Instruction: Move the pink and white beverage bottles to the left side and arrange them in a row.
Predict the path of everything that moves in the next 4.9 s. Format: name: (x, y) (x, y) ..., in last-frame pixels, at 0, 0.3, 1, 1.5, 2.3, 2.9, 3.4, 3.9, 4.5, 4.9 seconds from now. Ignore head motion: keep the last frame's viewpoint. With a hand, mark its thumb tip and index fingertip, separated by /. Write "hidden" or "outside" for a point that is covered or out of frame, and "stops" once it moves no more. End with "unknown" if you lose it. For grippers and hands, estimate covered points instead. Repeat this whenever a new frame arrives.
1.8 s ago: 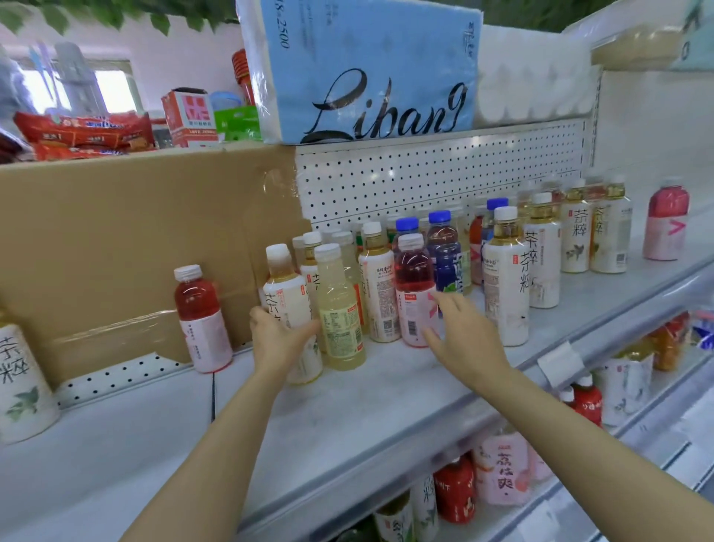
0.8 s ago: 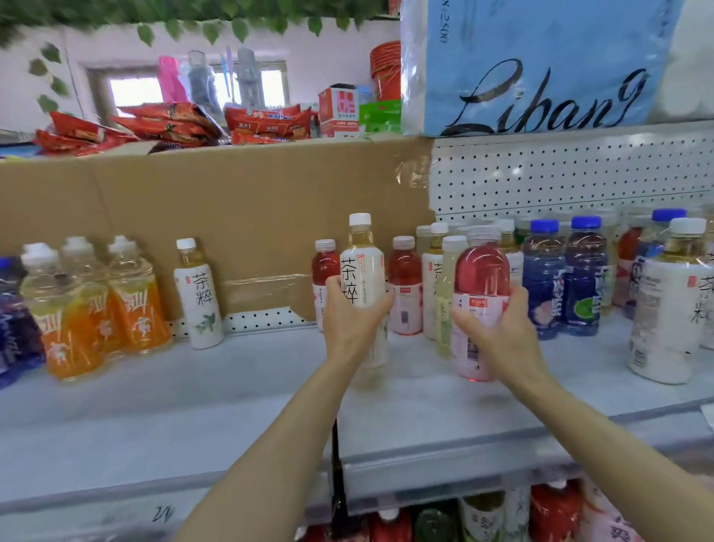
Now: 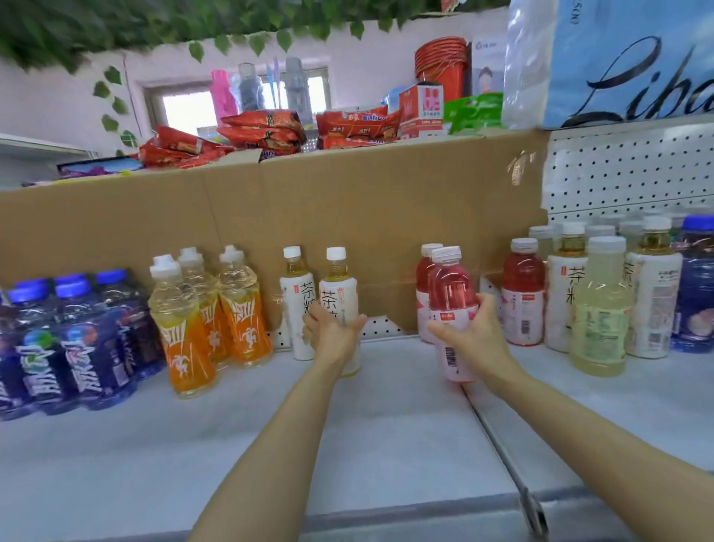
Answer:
white-label tea bottle with leaf print: (339, 311) (326, 298) (326, 297) (327, 305) stops
pink drink bottle with white cap: (453, 314) (427, 309) (389, 302) (391, 293) stops
pink drink bottle with white cap: (523, 293) (523, 293) (523, 293) (523, 293) (525, 292) (415, 297) (292, 336) (371, 324) (398, 309) (418, 305)
pale translucent C100 bottle: (602, 307) (602, 307) (602, 307) (602, 307) (602, 309) (586, 313) (517, 327) (494, 325) (507, 325) (522, 323)
left hand: (363, 313)/(315, 302) (352, 314)/(303, 302) (356, 314)/(304, 304) (427, 315)/(410, 289) (557, 304)/(512, 285) (433, 294)/(404, 290) (321, 327)/(290, 323) (397, 324)/(377, 310) (420, 331)/(374, 309) (442, 326)/(395, 304)
right hand: (427, 326)/(464, 301) (402, 322)/(435, 296) (376, 317)/(402, 297) (476, 322)/(490, 301) (591, 330)/(626, 289) (557, 326)/(595, 294) (488, 341)/(525, 308) (463, 337)/(507, 308) (480, 339)/(519, 305) (494, 336)/(531, 303)

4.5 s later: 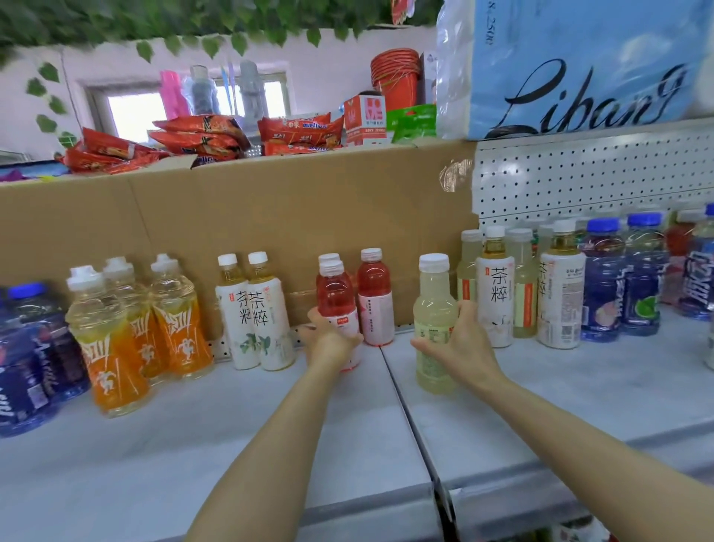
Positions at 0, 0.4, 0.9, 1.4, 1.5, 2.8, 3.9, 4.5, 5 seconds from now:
pink drink bottle with white cap: (338, 313) (357, 309) stops
pale translucent C100 bottle: (435, 324) (449, 322) (439, 322) (418, 318) (415, 315) (426, 298) stops
white-label tea bottle: (495, 287) (495, 287) (495, 287) (495, 285) (493, 286) (483, 287) (250, 332) (217, 335) (237, 324)
white-label tea bottle: (561, 286) (561, 286) (561, 286) (561, 286) (561, 286) (562, 277) (347, 327) (261, 332) (271, 321)
left hand: (360, 334)/(316, 314) (381, 328)/(337, 308) (429, 291)/(406, 289) (439, 309)/(416, 295) (434, 308)/(409, 294) (518, 301)/(479, 295) (282, 339)/(248, 328) (242, 356)/(212, 340) (255, 344)/(228, 331)
right hand: (410, 339)/(447, 305) (424, 335)/(458, 302) (416, 332)/(448, 299) (471, 317)/(499, 273) (481, 311)/(513, 275) (525, 305)/(582, 290) (331, 357)/(352, 321) (245, 358)/(274, 321) (261, 346)/(285, 316)

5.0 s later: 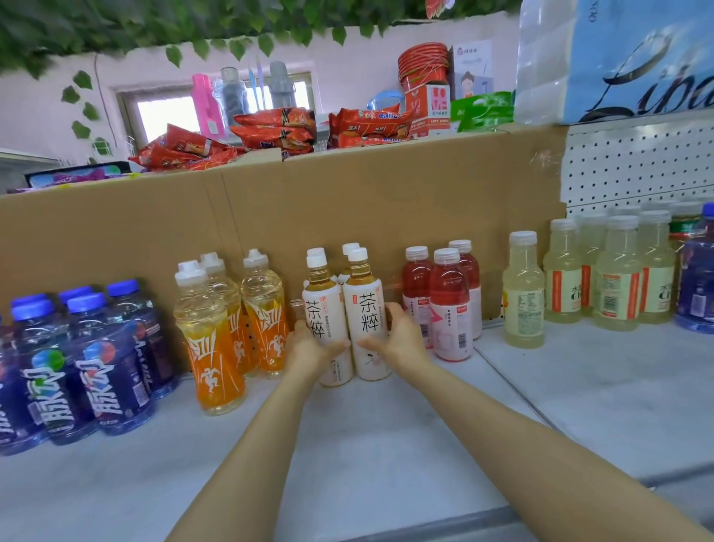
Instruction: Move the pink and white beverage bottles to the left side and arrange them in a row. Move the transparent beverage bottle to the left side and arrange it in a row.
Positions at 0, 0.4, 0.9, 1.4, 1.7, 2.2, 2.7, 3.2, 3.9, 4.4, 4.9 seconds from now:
pale translucent C100 bottle: (523, 291) (523, 291) (523, 291) (523, 291) (523, 291) (523, 291) (521, 290) (519, 282) (534, 277) (543, 247) (543, 247)
pale translucent C100 bottle: (618, 274) (618, 274) (618, 274) (618, 274) (618, 274) (616, 271) (622, 272) (611, 275) (602, 280) (573, 286) (554, 285)
left hand: (348, 340)/(315, 327) (343, 331)/(305, 301) (541, 343)/(527, 317) (656, 305)/(615, 281) (660, 289)/(608, 261) (605, 282)/(587, 253) (544, 306)/(497, 282) (535, 295)/(491, 280) (547, 281)/(503, 270) (566, 305)/(528, 272) (579, 288)/(526, 275)
right hand: (359, 341)/(377, 311) (397, 330)/(409, 310) (629, 332)/(627, 323) outside (712, 275)/(703, 262) (636, 241)/(637, 216) (600, 265)/(639, 209) (593, 270)/(614, 234) (585, 272)/(599, 243) (567, 281)/(574, 254) (620, 254)/(611, 236)

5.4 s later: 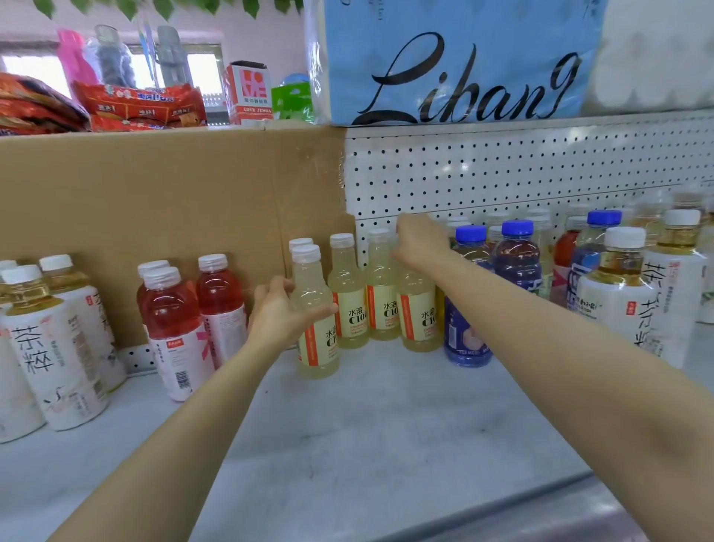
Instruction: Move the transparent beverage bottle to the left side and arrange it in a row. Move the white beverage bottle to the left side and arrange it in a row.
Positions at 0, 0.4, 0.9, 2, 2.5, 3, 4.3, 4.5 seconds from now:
pale translucent C100 bottle: (418, 293) (353, 307) (363, 305) stops
white-label tea bottle: (616, 307) (616, 307) (616, 307) (603, 331) (514, 331) (258, 382) outside outside
white-label tea bottle: (672, 288) (672, 288) (672, 288) (662, 293) (621, 310) (421, 337) outside outside
left hand: (337, 306)/(296, 287) (342, 316)/(300, 286) (340, 307)/(295, 276) (621, 323)/(549, 297) (539, 304)/(478, 297) (304, 355)/(268, 333) outside outside
right hand: (403, 244)/(400, 234) (326, 264)/(340, 238) (347, 272)/(365, 229) (618, 317)/(692, 273) (603, 313)/(634, 285) (393, 353)/(425, 311) outside outside

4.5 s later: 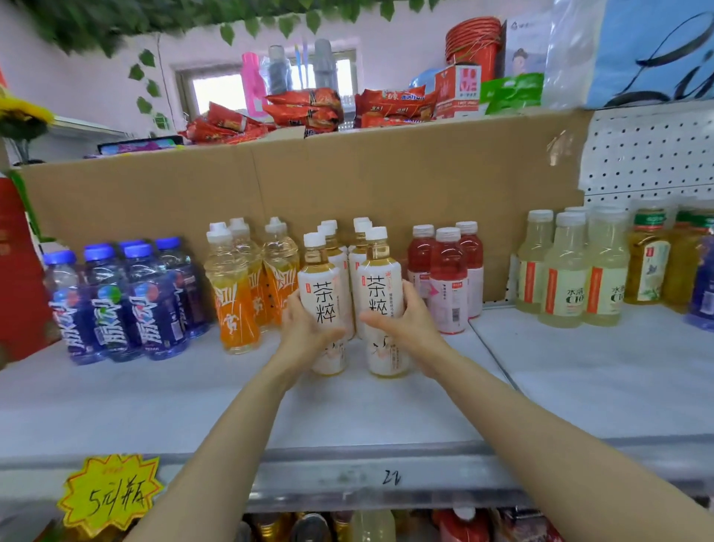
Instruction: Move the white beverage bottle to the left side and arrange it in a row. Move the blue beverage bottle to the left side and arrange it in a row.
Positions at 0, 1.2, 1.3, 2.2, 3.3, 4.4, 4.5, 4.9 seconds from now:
white-label tea bottle: (382, 303) (367, 290) stops
blue bottle with peach label: (704, 277) (704, 277) (704, 277) (704, 277) (709, 268) (311, 353) (276, 353) (160, 349)
blue bottle with lime label: outside outside outside outside outside (421, 334) (386, 335) (258, 335)
left hand: (348, 326)/(310, 291) (472, 324)/(451, 286) (531, 334)/(511, 297) outside/(701, 282) outside/(695, 257) (324, 356)/(295, 331) (287, 355)/(264, 333) (171, 345)/(155, 333)
right hand: (359, 315)/(381, 284) (538, 320)/(551, 301) (592, 325)/(599, 303) outside outside (404, 350)/(434, 298) (368, 349)/(401, 297) (236, 345)/(286, 299)

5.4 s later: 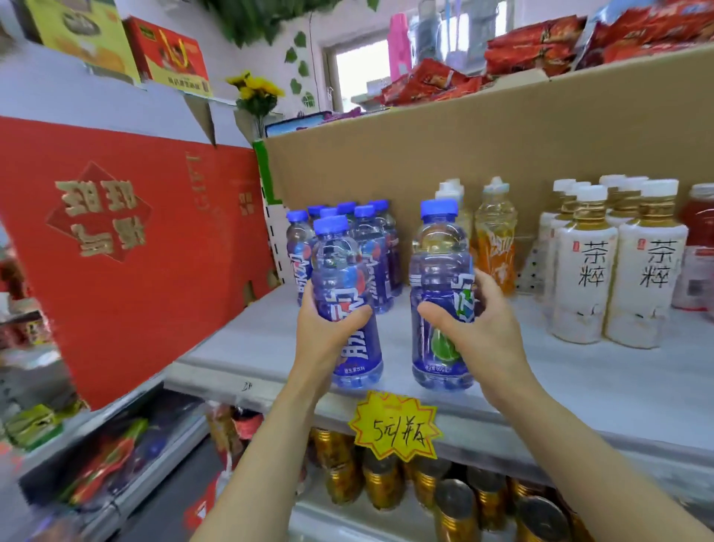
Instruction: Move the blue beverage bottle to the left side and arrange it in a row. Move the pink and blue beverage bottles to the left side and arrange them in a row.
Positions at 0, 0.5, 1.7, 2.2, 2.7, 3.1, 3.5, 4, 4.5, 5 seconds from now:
blue bottle with peach label: (344, 304) (281, 283) (265, 269) hidden hidden hidden hidden hidden hidden hidden
blue bottle with lime label: (442, 296) (329, 290) (302, 264) hidden hidden hidden hidden hidden hidden hidden
left hand: (373, 309)/(341, 279) (301, 290)/(286, 261) (338, 313)/(324, 280) (686, 422)/(668, 362) outside outside outside outside outside outside
right hand: (421, 305)/(452, 265) (311, 306)/(348, 267) (411, 331)/(429, 313) outside unknown

